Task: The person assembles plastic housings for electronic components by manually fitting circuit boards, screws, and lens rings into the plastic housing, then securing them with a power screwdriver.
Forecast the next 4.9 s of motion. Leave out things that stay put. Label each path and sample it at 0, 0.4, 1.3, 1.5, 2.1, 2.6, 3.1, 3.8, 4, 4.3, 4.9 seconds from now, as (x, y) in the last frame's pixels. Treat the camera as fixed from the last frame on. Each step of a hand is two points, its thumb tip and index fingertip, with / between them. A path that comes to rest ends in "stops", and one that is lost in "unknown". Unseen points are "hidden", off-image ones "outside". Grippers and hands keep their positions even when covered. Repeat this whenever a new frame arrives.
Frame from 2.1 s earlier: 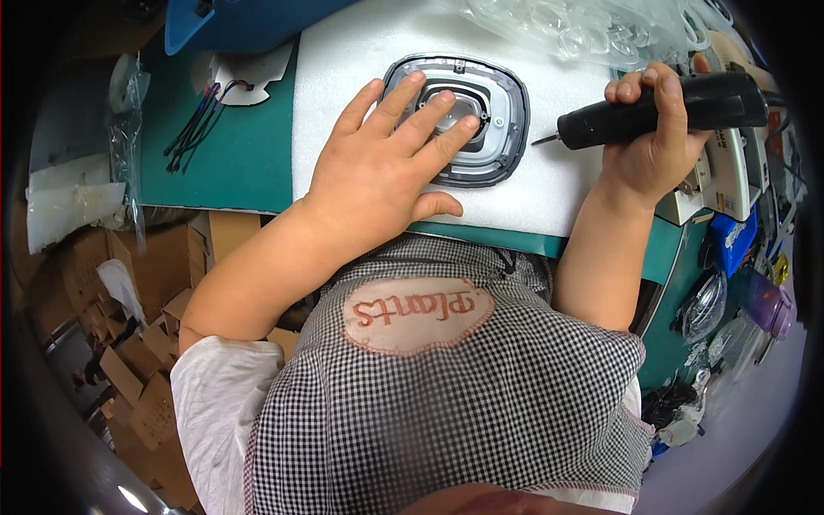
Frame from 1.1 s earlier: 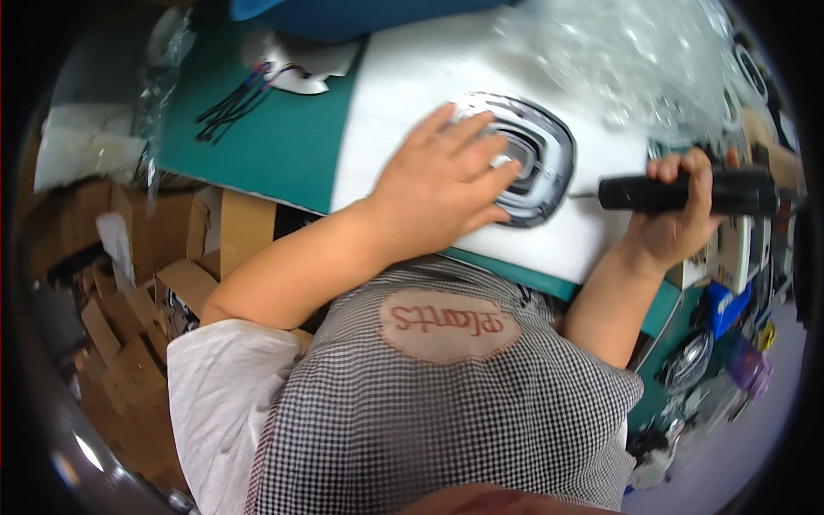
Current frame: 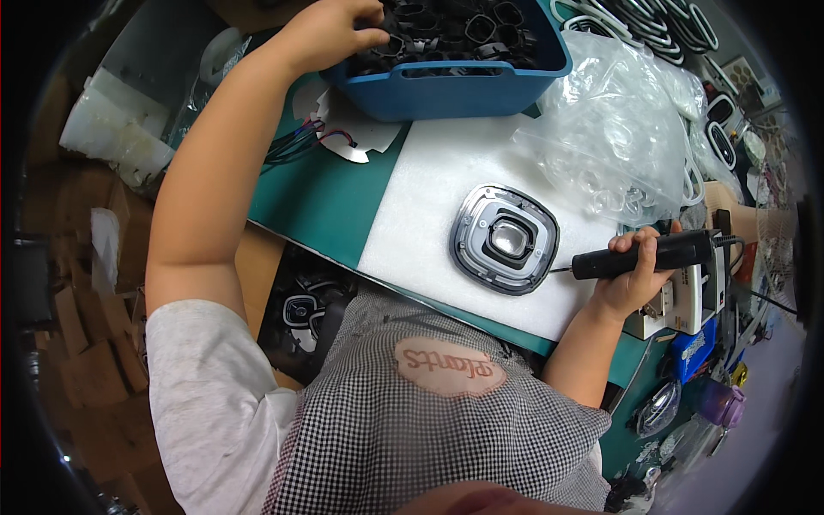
black power screwdriver: (641, 256) (640, 260) (632, 260) (627, 261) (625, 265) (629, 264) (639, 263) (648, 269) (654, 281) (666, 297) (679, 322)
black lens ring: hidden (470, 121) (511, 238) stops
white circuit board with wires: hidden hidden hidden hidden hidden hidden hidden (315, 102) (320, 98) (318, 97) (220, 76)
left hand: (379, 41)/(372, 32) (431, 88)/(460, 129) (493, 253)/(493, 242) (493, 252)/(494, 241) (494, 250)/(514, 218) (499, 249)/(516, 218) (500, 254)/(521, 219) (301, 115)/(304, 73) (321, 118)/(327, 66) (316, 123)/(300, 84) (166, 44)/(175, 31)
right hand: (651, 237)/(675, 220) (647, 241)/(673, 225) (660, 235)/(676, 219) (655, 234)/(672, 218) (656, 235)/(674, 221) (658, 235)/(677, 224) (652, 246)/(673, 226) (662, 245)/(684, 233) (671, 264)/(695, 246) (686, 285)/(708, 261) (704, 319)/(722, 289)

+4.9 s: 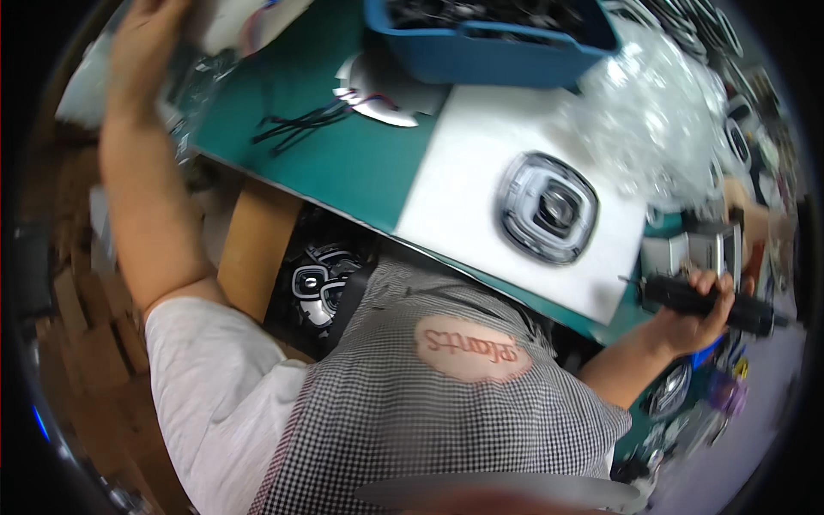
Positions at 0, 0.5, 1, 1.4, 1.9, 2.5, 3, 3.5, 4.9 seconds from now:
black power screwdriver: (706, 303) (705, 316) (725, 357) (726, 340) (728, 333) (728, 320) (703, 308) (685, 271) (710, 283)
white circuit board with wires: (245, 19) (448, 163) (441, 156) (472, 164) (484, 171) (490, 179) (515, 183) (561, 214) (560, 213)
left hand: outside (431, 168)/(459, 100) (415, 206)/(445, 126) (460, 239)/(464, 123) (468, 247)/(475, 132) (472, 253)/(484, 139) (487, 234)/(523, 157) (531, 246)/(580, 191) (531, 249)/(576, 191)
right hand: (729, 302)/(743, 276) (732, 317)/(747, 294) (740, 412)/(765, 376) (738, 362)/(762, 347) (750, 345)/(767, 331) (747, 327)/(767, 312) (742, 381)/(754, 299) (746, 355)/(728, 274) (753, 335)/(761, 265)

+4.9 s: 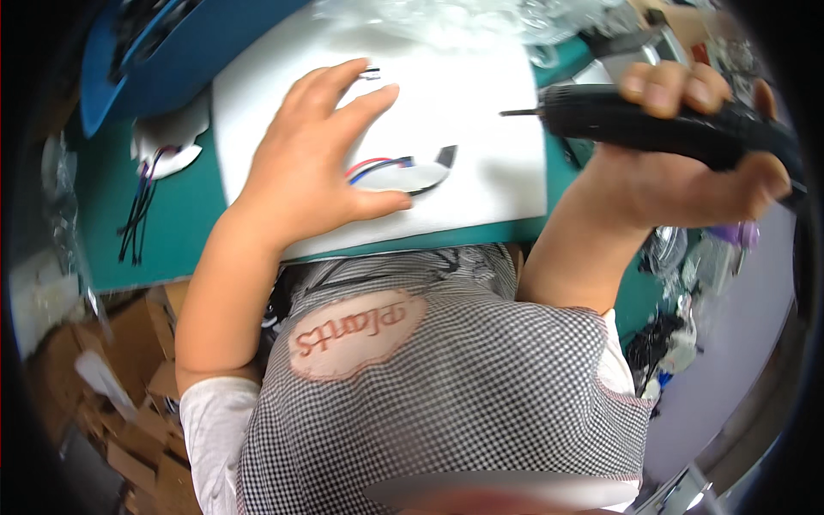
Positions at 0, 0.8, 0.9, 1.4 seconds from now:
black power screwdriver: (663, 126) (713, 167) (692, 164) (542, 111)
left hand: (383, 191)/(392, 92) (380, 200)/(386, 89) (392, 210)/(374, 80) (376, 195)/(340, 68)
right hand: (768, 206)/(741, 81) (757, 191)/(755, 136) (761, 239)/(754, 128) (723, 291)/outside

